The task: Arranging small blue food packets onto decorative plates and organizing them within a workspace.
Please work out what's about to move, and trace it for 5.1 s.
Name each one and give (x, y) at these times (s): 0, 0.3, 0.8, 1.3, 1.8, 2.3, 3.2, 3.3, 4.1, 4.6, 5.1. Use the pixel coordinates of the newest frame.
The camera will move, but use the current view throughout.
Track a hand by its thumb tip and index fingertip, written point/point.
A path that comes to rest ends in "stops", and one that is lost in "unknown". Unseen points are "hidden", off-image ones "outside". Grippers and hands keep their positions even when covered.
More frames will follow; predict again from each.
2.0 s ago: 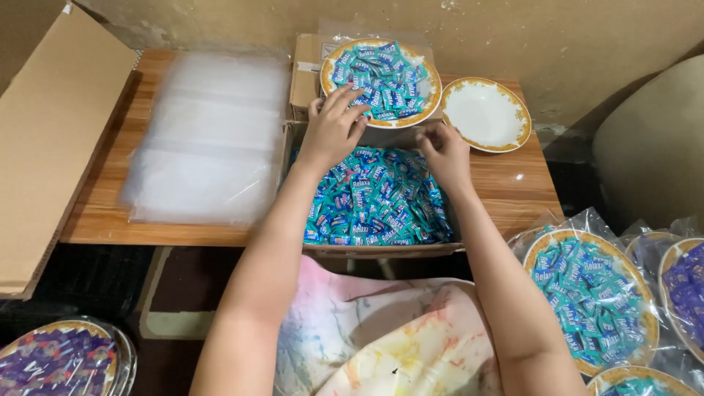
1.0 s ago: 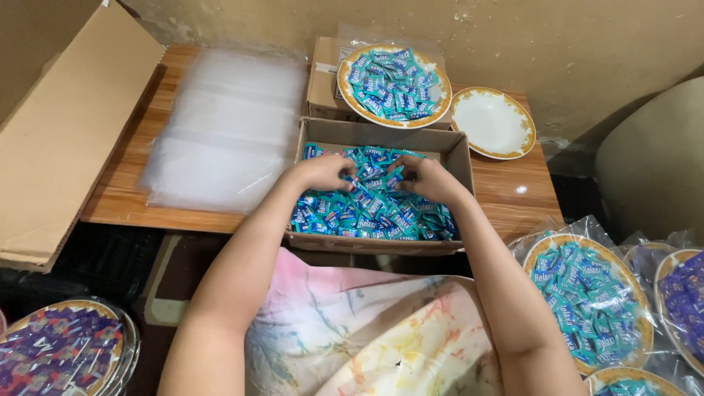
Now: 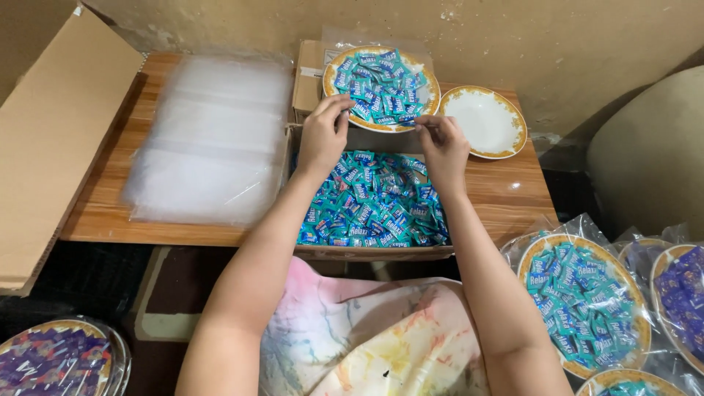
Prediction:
blue-teal candy packet: (409, 121) (394, 119) hidden hidden hidden hidden hidden hidden hidden hidden hidden
blue-teal candy packet: hidden hidden hidden (358, 181) (364, 131) (355, 100) hidden hidden hidden hidden hidden
blue-teal candy packet: hidden hidden hidden (390, 189) (389, 165) (395, 119) hidden hidden hidden hidden hidden
blue-teal candy packet: hidden hidden hidden hidden hidden hidden hidden hidden (334, 174) (333, 153) (337, 144)
left hand: (345, 111)/(356, 103) (351, 119)/(366, 92) (351, 170)/(358, 163) (357, 183)/(365, 183) (363, 139)/(364, 126) (357, 110)/(360, 112) (345, 124)/(340, 117) (346, 139)/(341, 133) (335, 183)/(338, 170) (339, 161)/(336, 152) (348, 162)/(340, 136)
right hand: (421, 128)/(418, 122) (405, 135)/(395, 118) (419, 145)/(423, 138) (384, 199)/(382, 184) (394, 168)/(391, 167) (403, 122)/(401, 115) (420, 138)/(429, 138) (414, 154)/(426, 150) (387, 202)/(389, 190) (389, 179)/(387, 166) (393, 182)/(389, 157)

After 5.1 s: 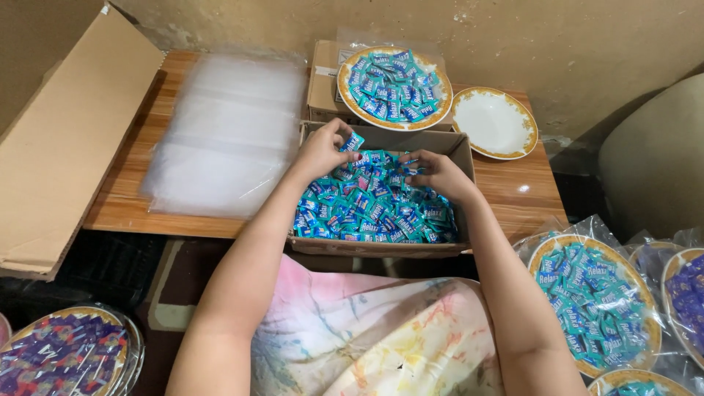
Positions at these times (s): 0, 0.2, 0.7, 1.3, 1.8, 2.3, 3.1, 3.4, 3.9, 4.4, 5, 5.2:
blue-teal candy packet: (351, 143) (354, 133) (369, 98) (375, 102) hidden hidden hidden hidden hidden hidden hidden hidden
blue-teal candy packet: (410, 167) (410, 170) (413, 186) (423, 148) (420, 97) (413, 110) hidden hidden hidden hidden hidden hidden
left hand: (361, 161)/(354, 135) (359, 145)/(347, 130) (379, 106)/(368, 85) (377, 109)/(376, 110) (395, 125)/(394, 123) (383, 101)/(370, 98) (385, 100)/(378, 99) (376, 100)/(380, 90) (356, 195)/(353, 183) (361, 203)/(354, 189) (358, 175)/(357, 172) (355, 171)/(357, 164)
right hand: (405, 181)/(401, 157) (406, 182)/(402, 160) (413, 198)/(400, 180) (417, 153)/(416, 134) (412, 103)/(418, 84) (418, 114)/(409, 111) (388, 110)/(384, 104) (400, 111)/(391, 101) (422, 174)/(425, 163) (391, 219)/(388, 178) (404, 187)/(404, 173) (406, 177)/(407, 172)

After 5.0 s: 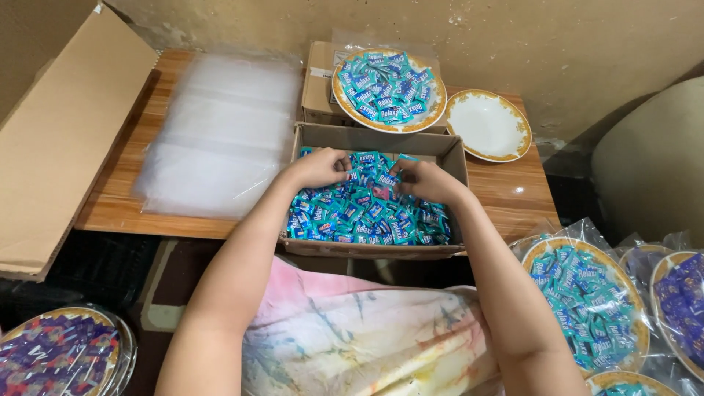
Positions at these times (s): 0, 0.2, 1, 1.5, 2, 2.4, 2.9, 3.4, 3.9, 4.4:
blue-teal candy packet: (344, 166) (345, 162) (351, 166) (346, 118) (358, 102) (353, 97) (367, 94) (377, 107) hidden hidden
blue-teal candy packet: (394, 176) (391, 173) (401, 165) (412, 133) (421, 114) (427, 111) (420, 113) hidden hidden hidden
left hand: (348, 177)/(348, 173) (346, 173)/(348, 166) (347, 177)/(350, 170) (347, 118)/(346, 112) (364, 107)/(359, 103) (361, 98)/(357, 94) (370, 101)/(372, 88) (378, 117)/(372, 118) (371, 121)/(375, 112) (381, 114)/(383, 108)
right hand: (394, 190)/(394, 176) (396, 180)/(397, 175) (406, 166)/(410, 163) (425, 132)/(425, 125) (432, 117)/(434, 112) (437, 117)/(437, 111) (422, 120)/(423, 111) (409, 126)/(407, 119) (413, 126)/(408, 116) (419, 128)/(415, 121)

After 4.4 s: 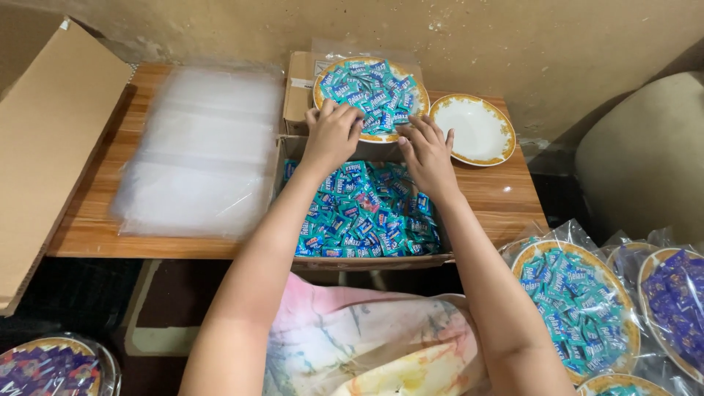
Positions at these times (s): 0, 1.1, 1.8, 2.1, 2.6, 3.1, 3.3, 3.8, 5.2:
blue-teal candy packet: hidden (336, 198) (331, 175) (328, 135) (351, 117) (344, 118) hidden hidden hidden
blue-teal candy packet: hidden (373, 204) (390, 177) (392, 161) (423, 122) (410, 122) (397, 121) (396, 120) (399, 115)
left hand: (361, 125)/(363, 119) (330, 210)/(339, 195) (334, 179)/(335, 175) (331, 135)/(332, 130) (349, 127)/(357, 127) (341, 137)/(354, 125) (331, 137)/(342, 132) (321, 151)/(326, 148) (322, 162)/(326, 161)
right hand: (401, 138)/(396, 131) (374, 215)/(365, 200) (385, 183)/(386, 178) (394, 160)/(395, 154) (403, 134)/(399, 131) (407, 125)/(402, 116) (403, 129)/(392, 125) (394, 123)/(403, 119) (412, 122)/(397, 111)

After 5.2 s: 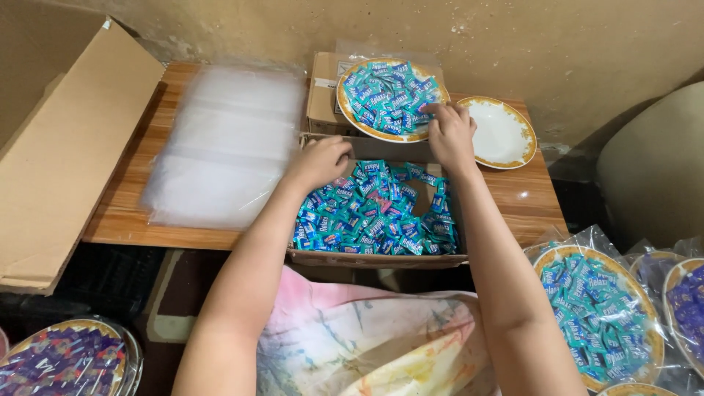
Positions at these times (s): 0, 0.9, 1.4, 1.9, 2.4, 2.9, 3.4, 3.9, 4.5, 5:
blue-teal candy packet: (424, 114) (424, 120) (437, 107) hidden hidden hidden hidden hidden hidden hidden
blue-teal candy packet: hidden hidden hidden hidden (354, 192) (357, 174) (363, 160) (367, 115) (373, 115) hidden
blue-teal candy packet: hidden hidden hidden hidden (394, 202) (410, 188) (415, 173) (423, 141) (404, 126) (400, 127)
left hand: (346, 159)/(349, 159) (338, 199)/(349, 192) (343, 199)/(348, 190) (344, 224)/(356, 194) (352, 210)/(360, 195) (361, 184)/(366, 174) (361, 159)/(368, 147) (360, 107)/(367, 106) (372, 125)/(377, 122) (362, 136)/(358, 133)
right hand: (436, 122)/(421, 111) (414, 128)/(425, 120) (434, 117)/(438, 103) (440, 137)/(443, 138) (389, 217)/(385, 202) (401, 197)/(401, 197) (406, 176)/(408, 190) (418, 142)/(420, 137) (421, 109)/(417, 119) (448, 121)/(451, 141)

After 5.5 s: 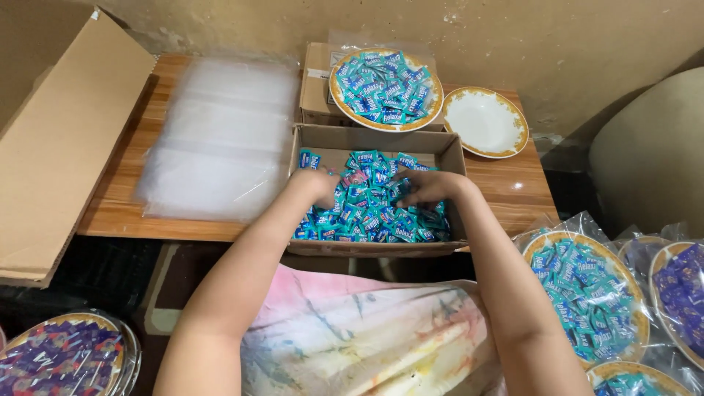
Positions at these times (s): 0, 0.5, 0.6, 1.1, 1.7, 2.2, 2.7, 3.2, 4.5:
blue-teal candy packet: hidden (339, 174) (340, 167) (350, 170) (359, 131) (359, 101) (357, 97) hidden hidden
blue-teal candy packet: hidden (397, 181) (400, 174) (402, 164) (401, 155) (433, 104) (426, 104) hidden hidden
left hand: (327, 200)/(338, 181) (335, 179)/(342, 166) (340, 174)/(346, 159) (344, 172)/(359, 171) (355, 131)/(362, 116) (359, 99)/(364, 90) (359, 98)/(362, 93) (384, 124)/(383, 112) (363, 152)/(365, 149)
right hand: (396, 207)/(396, 179) (381, 195)/(383, 189) (384, 185)/(382, 180) (402, 171)/(393, 160) (403, 150)/(402, 145) (431, 104)/(436, 94) (430, 107)/(423, 103) (391, 127)/(392, 114) (431, 141)/(436, 137)

